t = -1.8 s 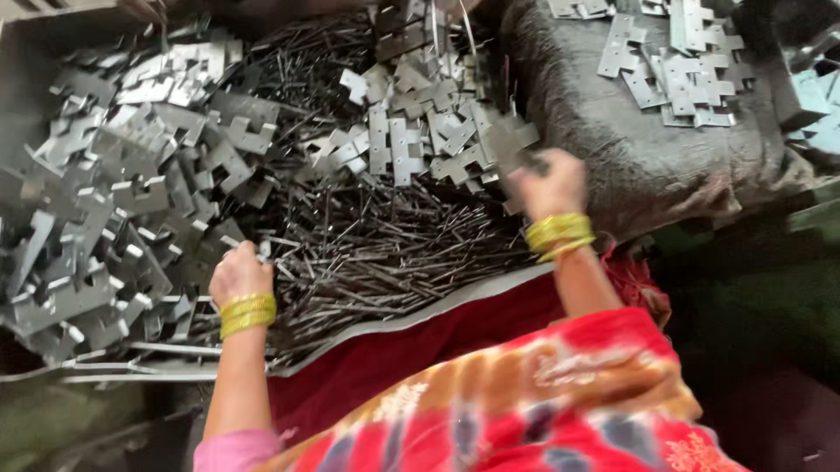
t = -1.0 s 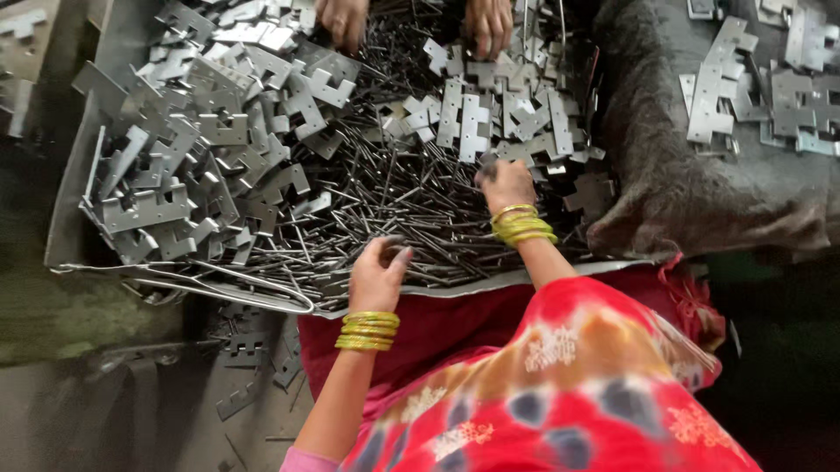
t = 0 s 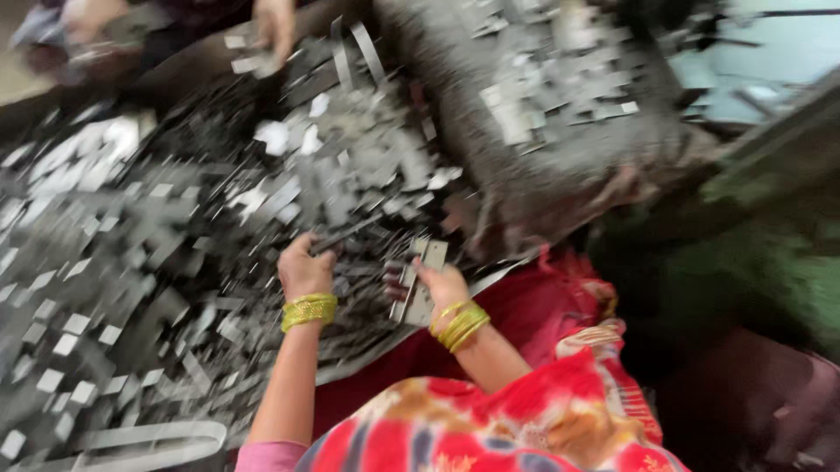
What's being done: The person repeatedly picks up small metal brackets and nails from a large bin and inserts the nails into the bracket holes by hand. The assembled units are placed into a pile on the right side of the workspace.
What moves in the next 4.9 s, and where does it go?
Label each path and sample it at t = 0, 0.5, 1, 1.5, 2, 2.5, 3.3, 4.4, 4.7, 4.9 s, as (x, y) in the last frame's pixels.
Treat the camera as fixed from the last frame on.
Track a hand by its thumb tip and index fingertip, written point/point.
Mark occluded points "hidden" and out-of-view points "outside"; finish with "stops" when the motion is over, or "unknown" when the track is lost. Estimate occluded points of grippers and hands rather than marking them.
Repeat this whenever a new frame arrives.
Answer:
notched steel hinge leaf: (420, 281) (263, 383) (206, 407) (473, 134) (478, 81) (455, 87) stops
notched steel hinge leaf: (339, 237) (294, 320) (285, 346) (502, 114) hidden hidden hidden hidden hidden hidden
notched steel hinge leaf: hidden hidden hidden (157, 313) (279, 328) (340, 221) (357, 233) (304, 332) (276, 375) (300, 347)
notched steel hinge leaf: (298, 216) (298, 216) (298, 216) (298, 216) (298, 216) (298, 216) (306, 207) (326, 313) (316, 332) (335, 309)
left hand: (340, 241)/(328, 234) (292, 334)/(250, 315) (251, 358)/(254, 347) (186, 314)/(180, 311) (318, 354)/(300, 337) (300, 366)/(283, 362) (319, 241)/(306, 249) (326, 325)/(311, 322) (311, 340)/(308, 328) (247, 291)/(239, 285)
right hand: (418, 258)/(410, 254) (319, 299)/(300, 311) (303, 345)/(296, 328) (493, 148)/(511, 136) (502, 87)/(522, 77) (350, 230)/(350, 226) (400, 236)/(401, 228) (324, 295)/(319, 293) (325, 324)/(316, 293) (354, 326)/(352, 312)

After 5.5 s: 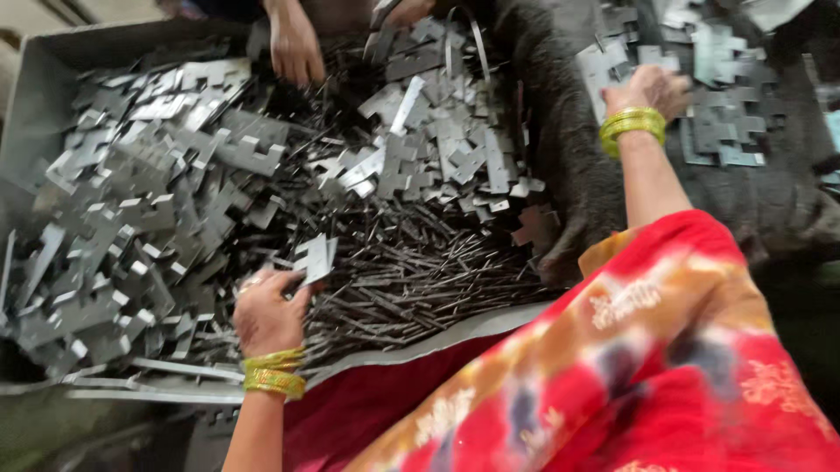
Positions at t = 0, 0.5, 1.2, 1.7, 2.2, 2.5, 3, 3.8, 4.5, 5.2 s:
notched steel hinge leaf: (315, 260) (436, 263) (496, 234) (529, 236) (466, 264) (438, 284) (565, 108) (611, 83) hidden hidden
notched steel hinge leaf: hidden hidden (454, 145) (475, 147) (452, 256) (441, 262) (580, 102) hidden hidden hidden
notched steel hinge leaf: hidden hidden (365, 249) (365, 249) (365, 249) (365, 249) (350, 277) (426, 195) (550, 198) (391, 286)
notched steel hinge leaf: hidden hidden hidden hidden hidden hidden hidden (359, 164) (384, 161) (402, 251)
left hand: (306, 284)/(295, 275) (394, 256)/(383, 241) (463, 169)/(460, 153) (470, 176)/(452, 155) (446, 269)/(434, 258) (431, 282)/(432, 274) (346, 283)/(322, 268) (349, 274)/(356, 272) (410, 173)/(405, 178) (398, 274)/(399, 266)
right hand: (604, 85)/(642, 71) (425, 249)/(412, 230) (481, 243)/(480, 236) (537, 212)/(528, 208) (474, 230)/(456, 231) (459, 240)/(464, 214) (569, 124)/(594, 113) (431, 211)/(432, 212) (540, 181)/(540, 180) (417, 234)/(420, 213)

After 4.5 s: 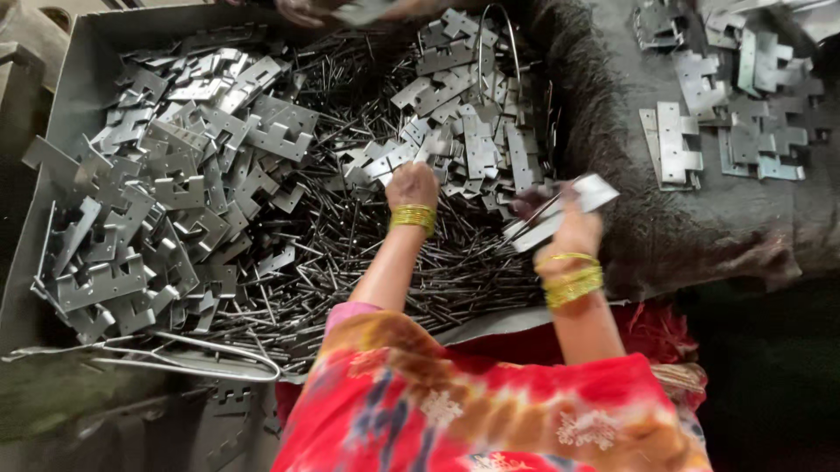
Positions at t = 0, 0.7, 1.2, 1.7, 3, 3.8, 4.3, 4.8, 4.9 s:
notched steel hinge leaf: (562, 212) (393, 292) (516, 154) (618, 90) (618, 90) hidden hidden hidden hidden
notched steel hinge leaf: (400, 159) (411, 253) (527, 144) hidden hidden hidden hidden hidden hidden
notched steel hinge leaf: hidden hidden (228, 177) (427, 230) (443, 236) (365, 270) (541, 155) (627, 91) (627, 91)
notched steel hinge leaf: hidden hidden hidden hidden (342, 229) (376, 247) (552, 154) hidden hidden
notched steel hinge leaf: hidden hidden hidden hidden hidden hidden (276, 144) (404, 221) (449, 238)
left hand: (425, 172)/(420, 178) (405, 274)/(406, 267) (260, 187)/(250, 186) (383, 201)/(397, 184) (322, 242)/(316, 232) (374, 266)/(375, 252) (286, 152)/(287, 154) (389, 256)/(381, 246) (427, 270)/(421, 259)
right hand: (556, 191)/(556, 190) (427, 237)/(431, 215) (533, 183)/(542, 168) (476, 199)/(471, 179) (450, 236)/(453, 231) (397, 216)/(414, 178) (545, 182)/(556, 171) (502, 179)/(497, 177) (441, 232)/(429, 229)

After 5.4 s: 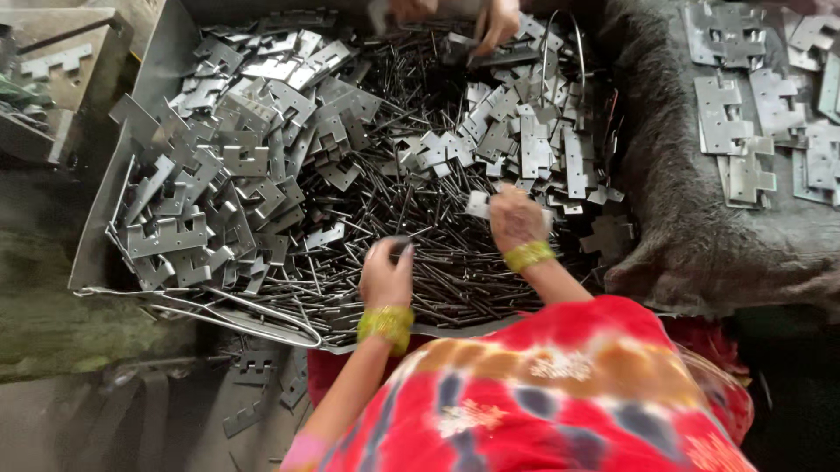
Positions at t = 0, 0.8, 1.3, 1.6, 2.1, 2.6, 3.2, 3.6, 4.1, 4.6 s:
notched steel hinge leaf: (483, 206) (450, 251) (398, 276) (468, 249) (699, 181) (704, 134) stops
notched steel hinge leaf: hidden (437, 224) (401, 264) (479, 237) (742, 169) (743, 151) (743, 151) (743, 151) hidden hidden
notched steel hinge leaf: hidden hidden hidden (238, 202) (349, 218) (506, 253) (466, 192) (521, 251) (421, 260) (383, 293)
notched steel hinge leaf: hidden hidden hidden hidden hidden hidden hidden (406, 150) (424, 255) (409, 263)
left hand: (409, 252)/(403, 245) (422, 244)/(417, 234) (386, 262)/(390, 251) (307, 198)/(262, 188) (323, 216)/(315, 207) (479, 257)/(485, 252) (403, 240)/(399, 238) (404, 160)/(391, 160) (427, 278)/(415, 269) (338, 218)/(340, 214)
right hand: (498, 204)/(500, 214) (475, 225)/(451, 226) (422, 272)/(420, 252) (480, 256)/(482, 242) (698, 193)/(728, 185) (538, 215)/(525, 223) (486, 192)/(493, 185) (518, 230)/(509, 230) (431, 240)/(424, 239) (409, 282)/(412, 266)

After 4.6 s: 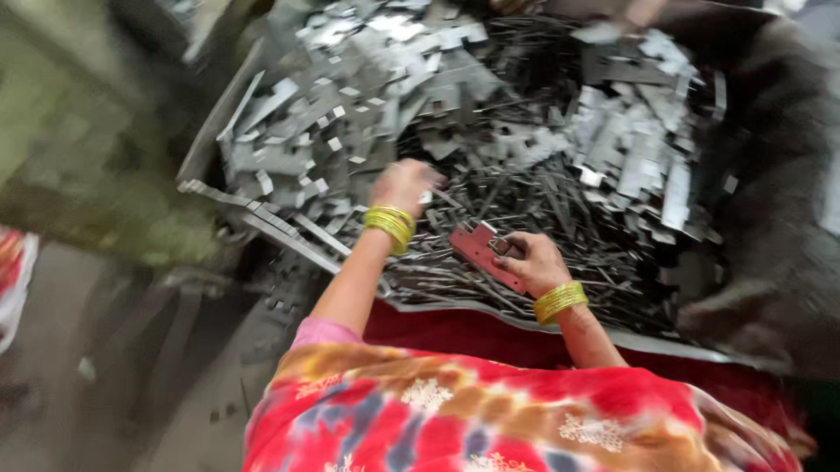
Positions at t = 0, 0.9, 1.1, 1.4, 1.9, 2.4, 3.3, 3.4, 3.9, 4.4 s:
notched steel hinge leaf: (487, 257) outside outside outside outside hidden hidden hidden hidden hidden
notched steel hinge leaf: hidden (439, 240) (532, 234) (568, 193) (597, 233) (573, 264) (558, 257) (575, 263) (538, 253) (515, 250)
notched steel hinge leaf: hidden hidden hidden (525, 140) (532, 146) (443, 160) (580, 234) (577, 248) (529, 245) (527, 243)
left hand: (432, 180)/(433, 177) (426, 252)/(420, 240) (513, 256)/(510, 244) (485, 267)/(474, 246) (511, 157)/(503, 152) (440, 190)/(430, 179) (593, 223)/(593, 212) (601, 231)/(601, 216) (526, 264)/(524, 256) (407, 175)/(402, 185)
right hand: (487, 260)/(492, 246) outside (628, 221)/(607, 223) (561, 189)/(560, 191) (584, 238)/(592, 240) (604, 235)/(584, 234) (622, 247)/(579, 236) (620, 240)/(588, 231) (552, 230)/(544, 221) (528, 268)/(536, 261)

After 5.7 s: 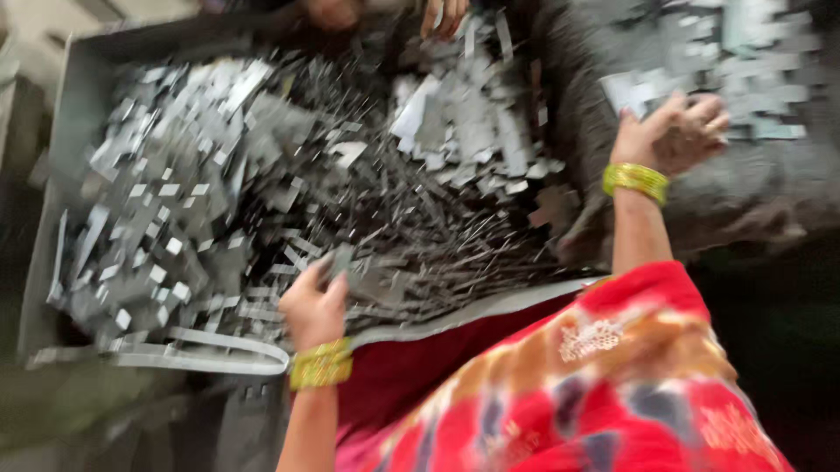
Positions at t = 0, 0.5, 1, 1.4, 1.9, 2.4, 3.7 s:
notched steel hinge leaf: (633, 98) (631, 118) stops
notched steel hinge leaf: (656, 92) (668, 112) (668, 112) (668, 112) (668, 112) hidden hidden
notched steel hinge leaf: (344, 269) (437, 198) (559, 244) (545, 232) (424, 273) (365, 305) hidden
notched steel hinge leaf: hidden hidden (473, 158) (477, 147) (401, 245) (360, 297) hidden
left hand: (346, 273)/(334, 255) (384, 254)/(373, 241) (500, 169)/(481, 171) (487, 153)/(482, 145) (402, 240)/(381, 212) (341, 306)/(346, 287) (388, 299)/(372, 278)
right hand: (611, 112)/(658, 105) (438, 220)/(444, 218) (550, 222)/(542, 221) (542, 212)/(536, 206) (428, 232)/(407, 236) (380, 306)/(373, 288) (535, 148)/(544, 145)

